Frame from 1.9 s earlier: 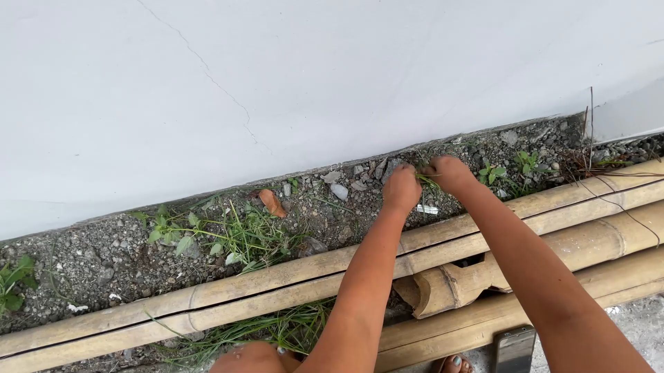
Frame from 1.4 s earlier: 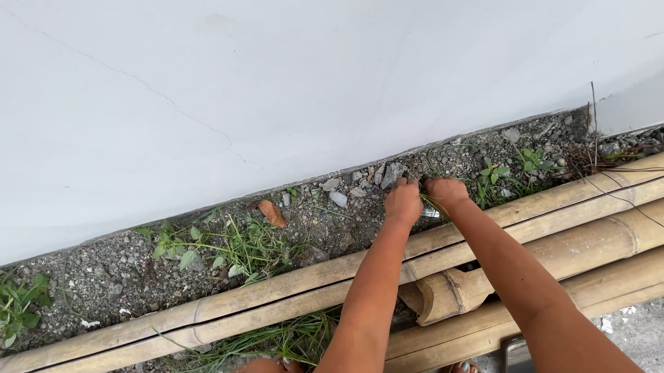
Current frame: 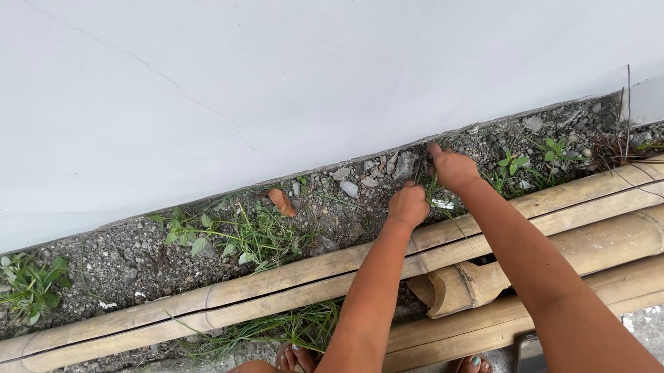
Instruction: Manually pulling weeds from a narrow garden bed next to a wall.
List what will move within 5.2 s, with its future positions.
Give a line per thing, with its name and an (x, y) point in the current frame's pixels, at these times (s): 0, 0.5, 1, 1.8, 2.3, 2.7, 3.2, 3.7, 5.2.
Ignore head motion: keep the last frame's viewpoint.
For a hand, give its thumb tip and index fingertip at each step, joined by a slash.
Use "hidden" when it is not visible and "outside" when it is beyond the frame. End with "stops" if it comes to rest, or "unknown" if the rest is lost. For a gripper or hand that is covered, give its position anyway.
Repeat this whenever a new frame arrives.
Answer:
handful of grass weeds: (432, 183) (443, 180) (486, 209) (467, 213) (445, 209) (419, 200) (451, 153) (468, 139) (339, 209)
left hand: (422, 201)/(420, 194) (429, 191)/(430, 176) (471, 211)/(467, 194) (459, 204)/(455, 193) (436, 207)/(434, 195) (408, 203)/(403, 186) (432, 185)/(434, 176) (431, 178)/(433, 167) (312, 196)/(309, 184)
right hand: (430, 169)/(432, 148) (449, 160)/(448, 156) (482, 190)/(495, 196) (437, 159)/(442, 168) (425, 161)/(420, 147) (425, 156)/(423, 153) (466, 126)/(462, 134) (494, 125)/(489, 135) (347, 199)/(344, 195)

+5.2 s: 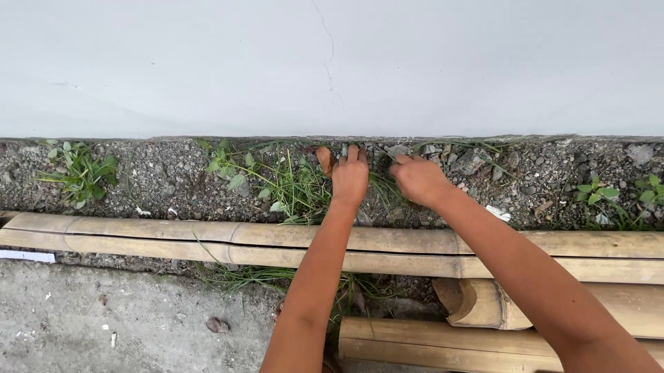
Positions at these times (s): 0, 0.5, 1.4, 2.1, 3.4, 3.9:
handful of grass weeds: (386, 184) (381, 182) (402, 178) (425, 203) (564, 188) (591, 204)
left hand: (359, 165)/(359, 152) (358, 171)/(354, 159) (358, 146)/(353, 145) (417, 198)/(406, 170) (562, 210)/(561, 179) (572, 212)/(586, 192)
right hand: (398, 176)/(396, 172) (389, 162)/(391, 158) (410, 170)/(414, 168) (432, 201)/(431, 192) (576, 185)/(571, 175) (625, 200)/(635, 184)

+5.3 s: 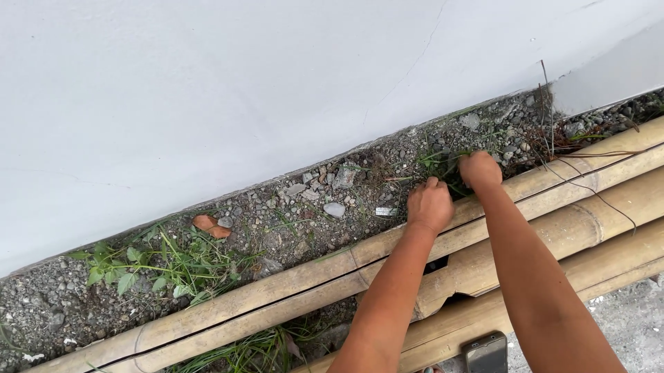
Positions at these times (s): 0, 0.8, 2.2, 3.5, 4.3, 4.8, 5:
handful of grass weeds: (451, 169) (447, 164) (455, 175) (462, 172) (458, 181) (418, 177) (388, 179)
left hand: (446, 196)/(444, 190) (432, 193)/(429, 183) (431, 201)/(428, 191) (436, 201)/(433, 192) (434, 201)/(432, 192) (380, 194)/(378, 190) (361, 191)/(361, 190)
right hand: (468, 167)/(471, 170) (458, 167)/(468, 169) (463, 190)/(469, 192) (477, 166)/(490, 168) (477, 169)/(484, 176) (425, 183)/(423, 166) (394, 177)/(394, 162)

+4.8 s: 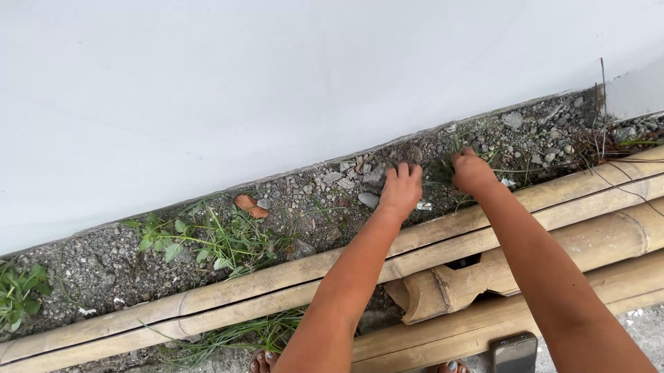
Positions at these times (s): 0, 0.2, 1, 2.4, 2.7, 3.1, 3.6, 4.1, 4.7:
handful of grass weeds: (448, 168) (419, 167) (307, 237) hidden hidden hidden hidden hidden hidden
clump of leafy weeds and grass: (213, 238) (213, 238) (213, 238) (225, 228) (231, 226) (225, 228) (249, 219) (319, 209) (317, 213)
left hand: (410, 182)/(408, 177) (391, 177)/(390, 176) (287, 243)/(284, 246) (285, 208)/(283, 204) (290, 206)/(288, 209) (285, 204)/(288, 201) (304, 193)/(307, 179) (338, 205)/(327, 163) (310, 215)/(307, 223)
right hand: (455, 174)/(455, 157) (427, 166)/(427, 151) (310, 247)/(311, 222) (306, 241)/(312, 239) (297, 248)/(294, 249) (316, 211)/(320, 207) (324, 245)/(309, 228) (360, 198)/(360, 185) (331, 223)/(316, 200)

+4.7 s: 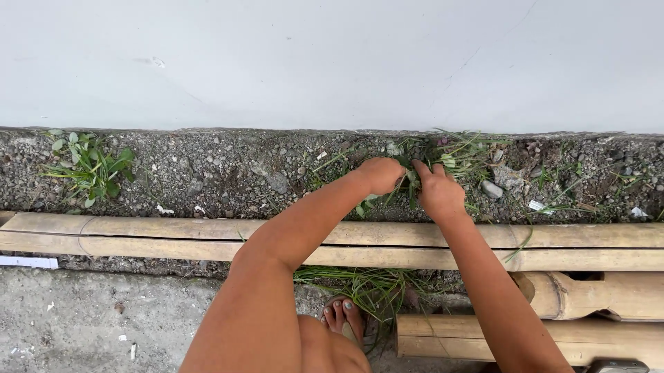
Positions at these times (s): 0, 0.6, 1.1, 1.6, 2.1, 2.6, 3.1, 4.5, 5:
left hand: (396, 179)/(390, 186) (407, 156)/(409, 140) (419, 161)/(415, 167) (414, 160)/(417, 160) (370, 170)/(368, 175) (387, 170)/(402, 161) (370, 157)/(368, 138) (347, 154)/(336, 131) (374, 158)/(380, 146)
right hand: (426, 190)/(418, 163) (427, 202)/(433, 179) (424, 201)/(433, 177) (426, 200)/(432, 176) (427, 199)/(432, 177) (427, 197)/(431, 175) (427, 198)/(432, 176) (421, 198)/(427, 173) (424, 194)/(429, 171)

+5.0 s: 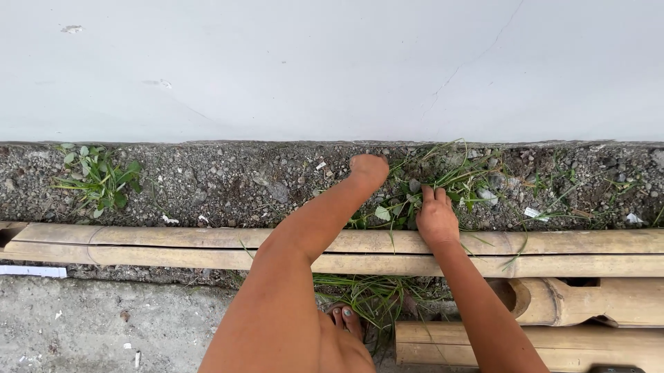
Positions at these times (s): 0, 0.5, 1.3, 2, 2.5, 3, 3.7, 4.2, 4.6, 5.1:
left hand: (373, 173)/(378, 160) (397, 180)/(400, 160) (396, 181)/(397, 163) (400, 170)/(400, 157) (410, 178)/(430, 173) (407, 160)/(397, 164) (401, 162)/(399, 146) (400, 176)/(400, 168) (410, 215)/(404, 197) (402, 196)/(397, 188)

